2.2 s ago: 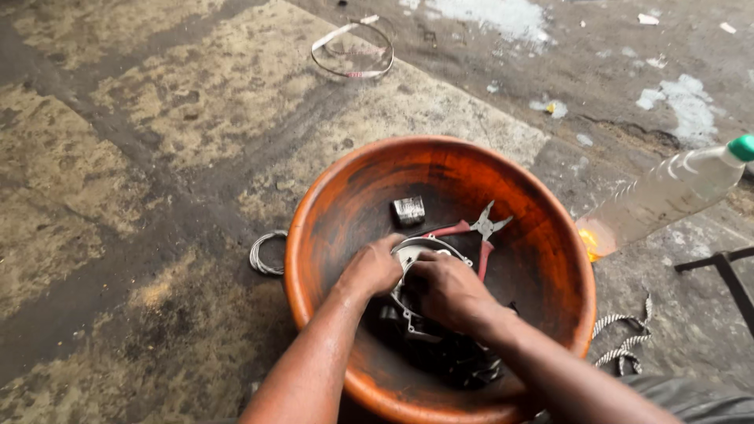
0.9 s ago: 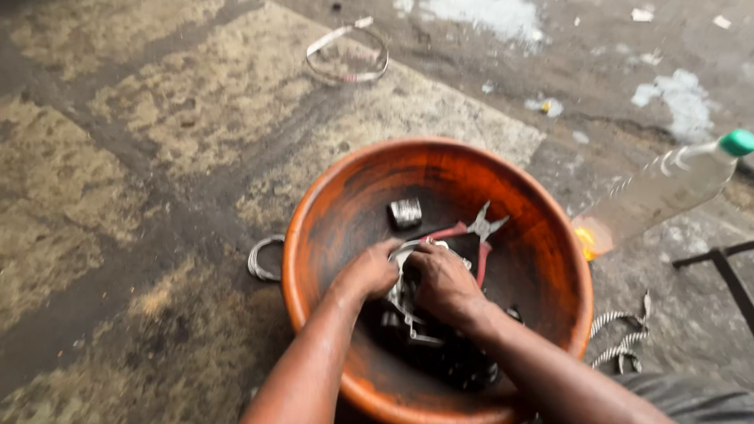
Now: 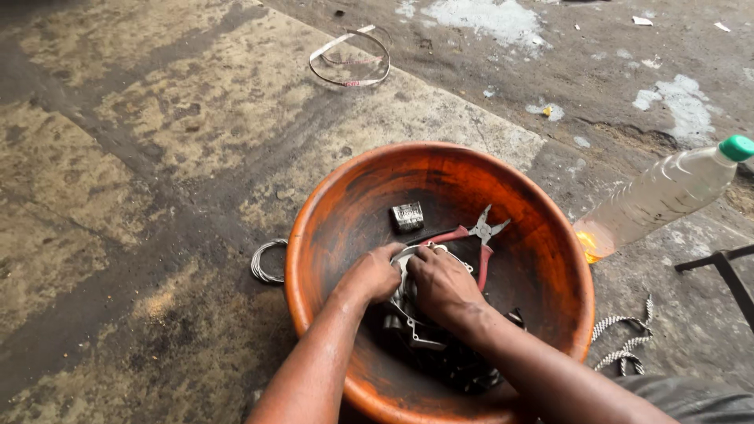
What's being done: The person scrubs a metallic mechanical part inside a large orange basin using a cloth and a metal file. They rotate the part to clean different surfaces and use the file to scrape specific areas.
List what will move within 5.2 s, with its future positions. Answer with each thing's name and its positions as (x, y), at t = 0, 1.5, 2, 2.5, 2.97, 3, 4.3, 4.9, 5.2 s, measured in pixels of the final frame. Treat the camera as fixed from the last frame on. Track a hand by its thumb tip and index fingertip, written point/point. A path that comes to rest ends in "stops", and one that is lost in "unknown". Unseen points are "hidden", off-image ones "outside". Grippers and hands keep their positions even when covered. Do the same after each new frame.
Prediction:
black cloth with white stripes: (464, 360) (438, 339) (588, 250) (489, 273) (487, 255) (486, 255) (495, 261) (492, 300) (513, 301)
left hand: (399, 263)/(406, 248) (397, 264)/(402, 250) (392, 264)/(399, 248) (388, 269)/(399, 249) (391, 267)/(399, 249) (391, 268)/(399, 250) (393, 268)/(397, 247) (408, 273)/(389, 260) (387, 285)/(387, 242)
right hand: (420, 279)/(415, 270) (415, 287)/(421, 281) (622, 227)/(615, 230) (417, 270)/(416, 262) (451, 277)/(447, 273) (452, 275)/(448, 270) (440, 286)/(442, 283) (488, 280)/(482, 282) (540, 285)/(531, 285)

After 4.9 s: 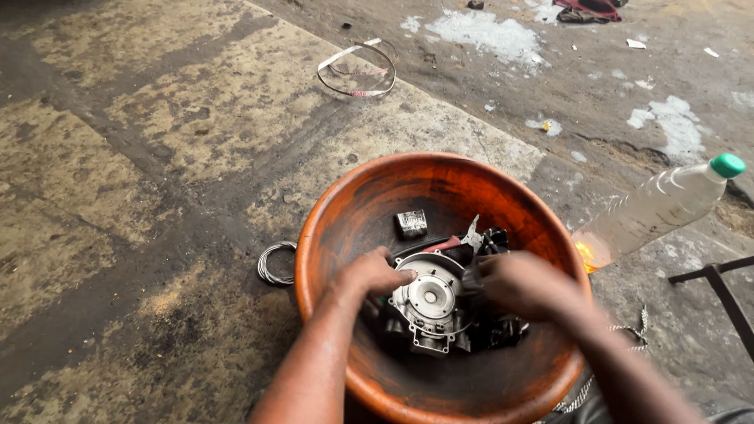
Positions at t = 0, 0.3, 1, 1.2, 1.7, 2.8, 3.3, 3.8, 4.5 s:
round silver metal engine casing: (429, 299) (434, 297) (423, 312) (421, 311) (417, 314) stops
black cloth with white stripes: (495, 304) (517, 304) stops
left hand: (413, 277)/(393, 264) (393, 289)/(391, 247) (419, 268)/(414, 251) (415, 273)/(415, 257) (418, 265)/(404, 272) stops
right hand: (491, 285)/(485, 287) (542, 289)/(534, 289) (429, 291)/(424, 272) (430, 293)/(425, 277) (430, 300)/(428, 281) (417, 304)/(416, 290) (421, 307)/(413, 298) (420, 301)/(410, 289) (430, 311)/(418, 305)

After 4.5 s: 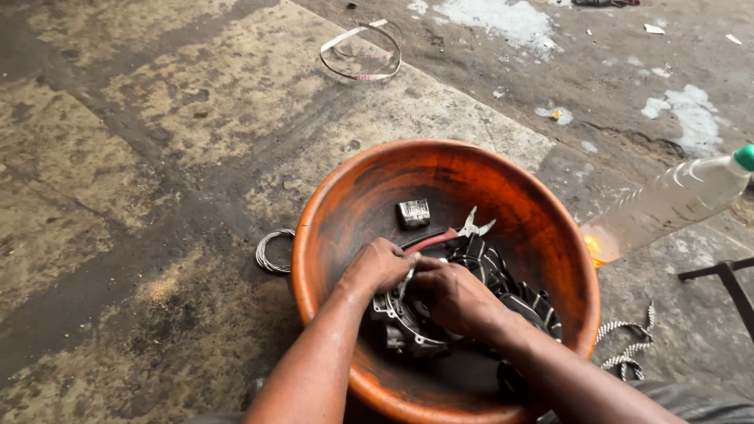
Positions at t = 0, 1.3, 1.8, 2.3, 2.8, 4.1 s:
right hand: (431, 305)/(420, 299) (430, 311)/(426, 308) (422, 304)/(416, 293) (423, 294)/(417, 284) (430, 288)/(428, 274) (424, 283)/(421, 273)

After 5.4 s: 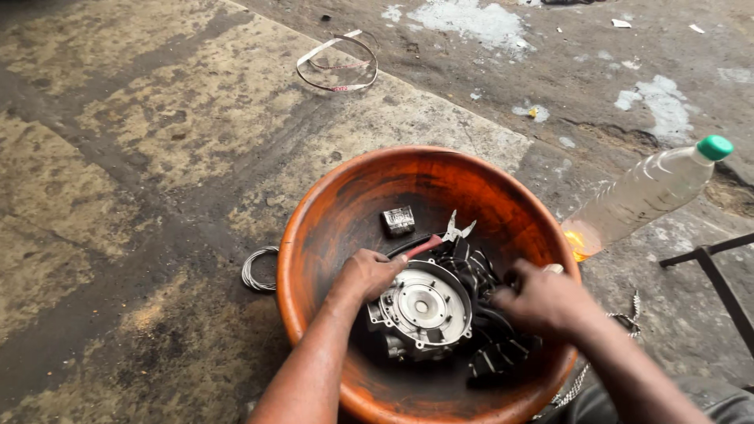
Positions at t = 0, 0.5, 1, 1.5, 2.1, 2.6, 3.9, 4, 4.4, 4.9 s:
round silver metal engine casing: (421, 307) (412, 315) (417, 309) (411, 311) (408, 317) (418, 309) (409, 299) (408, 301) stops
black cloth with white stripes: (492, 320) (436, 261) (482, 308) (427, 261) (425, 262) (499, 313) (547, 325) stops
left hand: (407, 260)/(392, 275) (405, 258)/(392, 269) (404, 258)/(391, 276) (403, 259)/(391, 273) (392, 255)/(387, 267) (396, 254)/(389, 270) (384, 247)/(379, 256) (385, 246)/(380, 258) stops
right hand: (500, 293)/(516, 269) (422, 300)/(415, 282) (474, 279)/(477, 280) (430, 289)/(428, 290) (433, 296)/(401, 275) (499, 287)/(488, 282) (422, 297)/(415, 284) (423, 300)/(409, 285) (399, 309)/(386, 290) (387, 321)/(374, 289)

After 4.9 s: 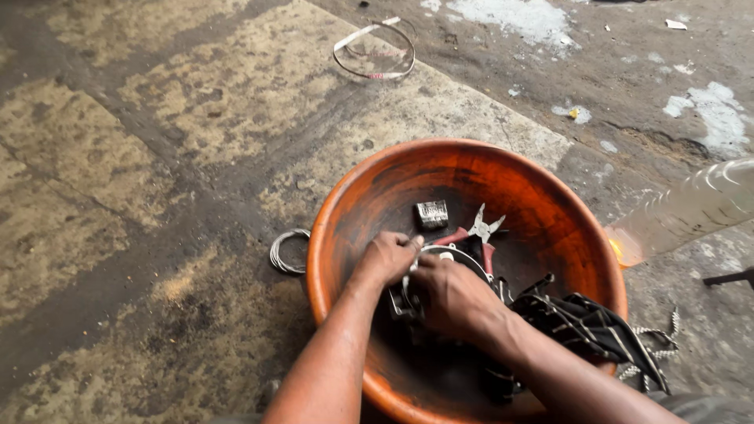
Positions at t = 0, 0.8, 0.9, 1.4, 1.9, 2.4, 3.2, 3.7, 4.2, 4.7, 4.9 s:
right hand: (418, 312)/(405, 278) (437, 285)/(415, 266) (439, 283)/(411, 265) (445, 288)/(416, 274) (448, 285)/(411, 273) (444, 294)/(419, 279) (437, 295)/(421, 268) (432, 295)/(421, 282) (444, 279)/(421, 262) (455, 305)/(421, 285) (444, 292)/(425, 278)

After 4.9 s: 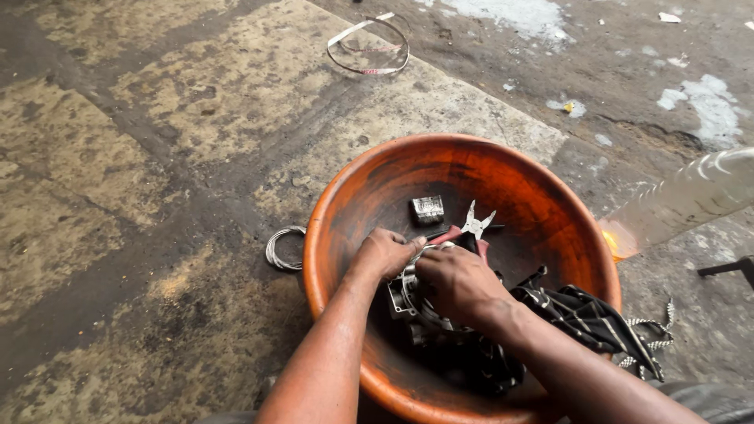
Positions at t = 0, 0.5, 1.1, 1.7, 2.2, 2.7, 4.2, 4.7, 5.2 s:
small metal file: hidden hidden hidden hidden hidden (433, 271) (475, 278) hidden hidden
left hand: (424, 242)/(407, 251) (424, 244)/(406, 257) (423, 244)/(405, 255) (423, 242)/(408, 254) (424, 242)/(407, 258) (426, 242)/(408, 254) (428, 239)/(421, 239) (429, 239)/(420, 241) (429, 242)/(419, 246)
right hand: (439, 286)/(420, 273) (417, 278)/(414, 264) (429, 287)/(409, 267) (434, 276)/(414, 263) (438, 275)/(415, 262) (439, 273)/(426, 262) (458, 281)/(454, 272) (454, 300)/(449, 289) (468, 303)/(461, 301)

